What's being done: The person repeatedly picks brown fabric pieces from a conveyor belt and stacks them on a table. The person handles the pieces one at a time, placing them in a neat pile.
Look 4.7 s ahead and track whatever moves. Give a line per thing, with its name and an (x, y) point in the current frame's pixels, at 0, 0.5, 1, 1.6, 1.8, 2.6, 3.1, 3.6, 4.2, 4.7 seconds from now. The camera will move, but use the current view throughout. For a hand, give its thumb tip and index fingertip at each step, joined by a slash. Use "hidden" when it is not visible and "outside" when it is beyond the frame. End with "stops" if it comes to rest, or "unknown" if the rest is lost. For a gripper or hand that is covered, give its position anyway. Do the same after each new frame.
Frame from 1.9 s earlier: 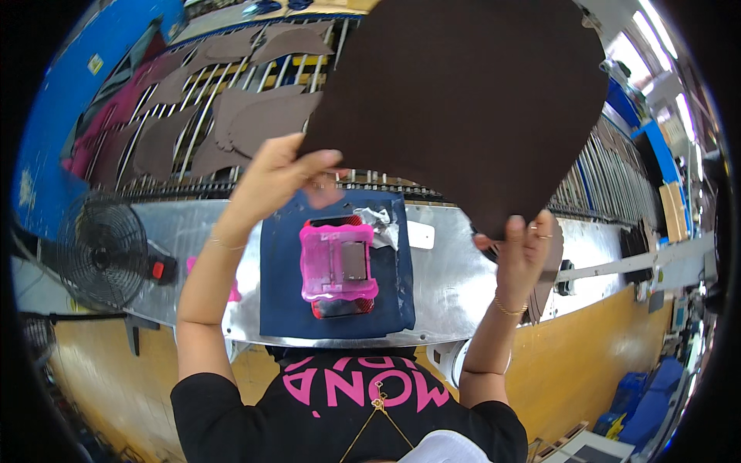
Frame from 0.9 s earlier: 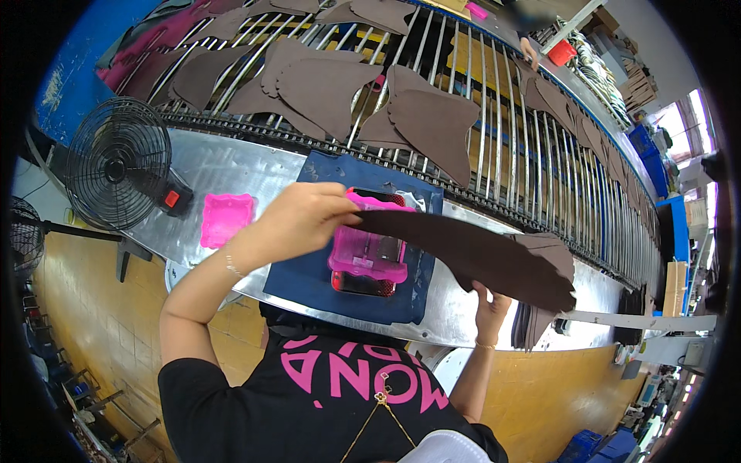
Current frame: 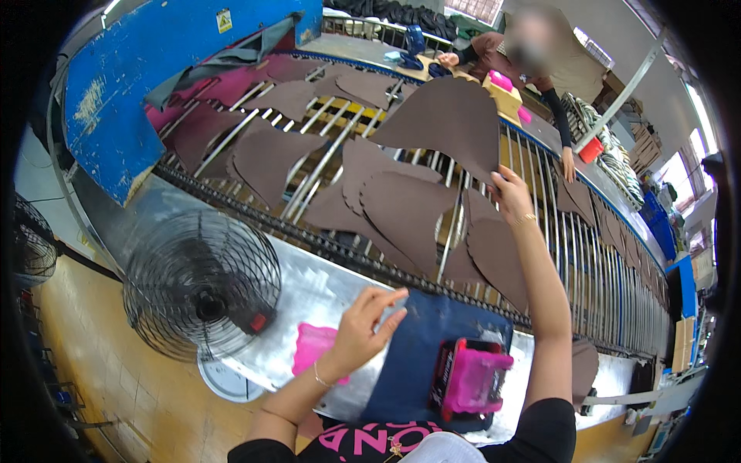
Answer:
brown fabric piece: (449, 122) (385, 105) (403, 134) stops
brown fabric piece: (584, 365) (584, 365) (584, 365) (580, 367) (580, 374) (628, 328) (561, 332) (541, 383) (601, 406) (608, 292)
left hand: (405, 316)/(407, 293) (403, 323)/(406, 310) (393, 312)/(399, 298) (371, 295)/(373, 274) (378, 298)/(376, 275) (481, 326)/(487, 305) (394, 332)/(393, 319) (409, 351)/(407, 350) (517, 385)/(521, 380) (490, 367)/(498, 345)
right hand: (494, 176)/(497, 167) (418, 135)/(418, 127) (452, 157)/(454, 151) (568, 390)/(576, 394) (566, 401)/(569, 410) (622, 378)/(622, 373) (511, 372)/(522, 359) (519, 379)/(521, 377) (571, 410)/(574, 407) (561, 314)/(564, 307)

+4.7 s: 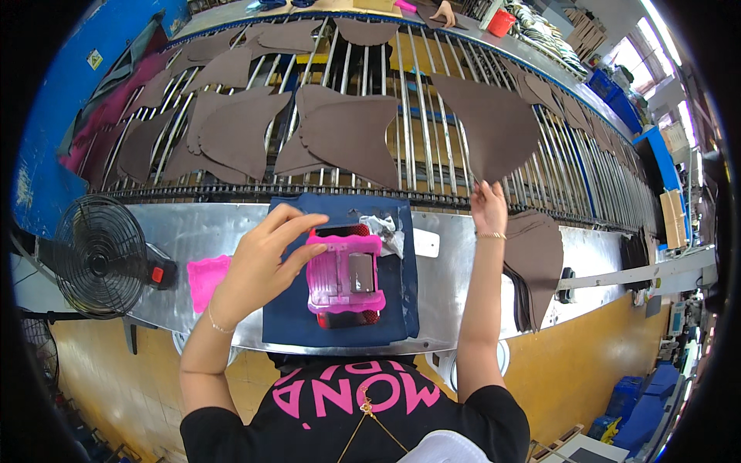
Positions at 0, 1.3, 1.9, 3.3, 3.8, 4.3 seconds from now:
brown fabric piece: (496, 125) (422, 114) stops
brown fabric piece: (536, 255) (551, 266) (369, 141) (523, 165) (458, 150) (463, 154)
left hand: (323, 251)/(323, 222) (293, 238)/(302, 218) (232, 197)/(239, 195) (347, 228)/(343, 222) (261, 229)/(254, 231) (280, 215)/(275, 220)
right hand: (485, 184)/(486, 176) (559, 292)/(567, 290) (428, 231)/(439, 211) (557, 216)/(557, 208) (497, 167)/(501, 162) (536, 281)/(551, 290)

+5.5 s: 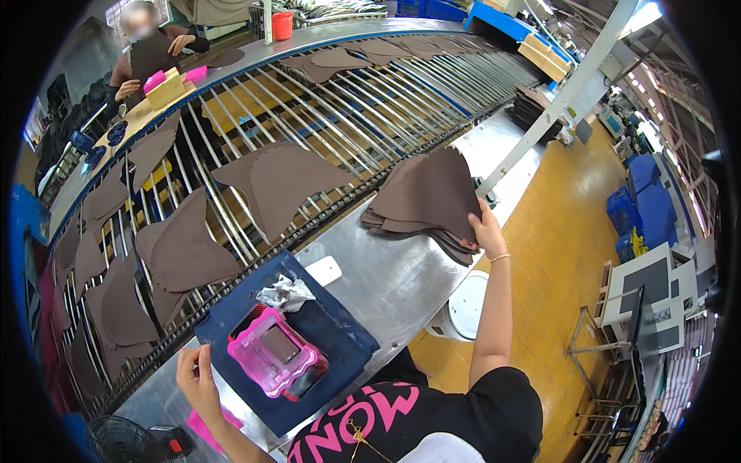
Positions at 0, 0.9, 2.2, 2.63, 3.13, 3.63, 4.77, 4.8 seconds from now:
brown fabric piece: (440, 191) (179, 285) (314, 243) (264, 172) (249, 176) (206, 201) stops
brown fabric piece: hidden (416, 200) (416, 200) (416, 200) (416, 200) (418, 192) (159, 305) (156, 303)
left hand: (205, 349)/(207, 353) (137, 422)/(128, 413) (246, 214)/(246, 210) (215, 141)/(198, 98) (166, 331)/(135, 310) (182, 337)/(154, 319) (157, 385)/(157, 374) (152, 394)/(150, 383)
right hand: (470, 214)/(471, 198) (266, 336)/(262, 326) (443, 210)/(443, 207) (316, 177)/(317, 178) (291, 171)/(295, 174) (445, 205)/(462, 198) (280, 304)/(274, 286) (276, 314)/(270, 297)

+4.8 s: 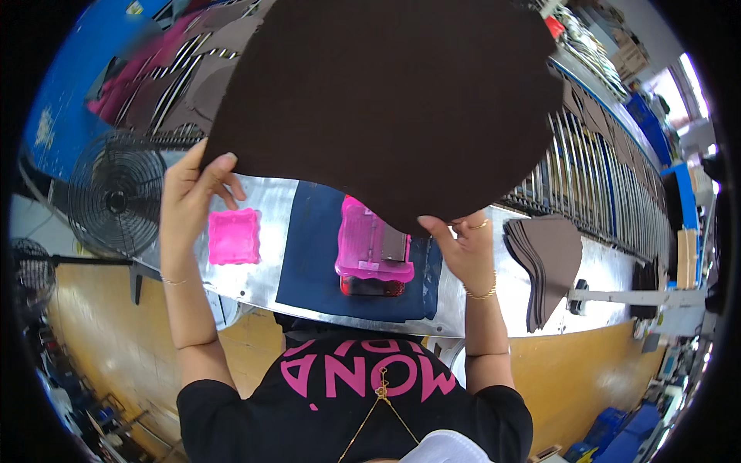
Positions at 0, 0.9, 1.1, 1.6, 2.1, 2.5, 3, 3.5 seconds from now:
brown fabric piece: (388, 98) (500, 259) (544, 258) (544, 157) (487, 117) (473, 109) (455, 109) (455, 109)
brown fabric piece: (552, 255) (552, 255) (552, 255) (552, 255) (552, 255) (552, 255) (552, 255) (557, 232)
left hand: (235, 160)/(242, 151) (369, 221)/(369, 214) (420, 227)/(421, 221) (546, 115)/(544, 110) (402, 121)/(429, 75) (300, 159)/(289, 118) (324, 165)/(315, 126) (315, 174)/(303, 135)
right hand: (427, 214)/(435, 199) (515, 278)/(511, 267) (550, 291)/(549, 291) (526, 201)/(554, 180) (472, 154)/(470, 150) (467, 134)/(458, 140) (553, 289)/(563, 300) (571, 284)/(577, 285)

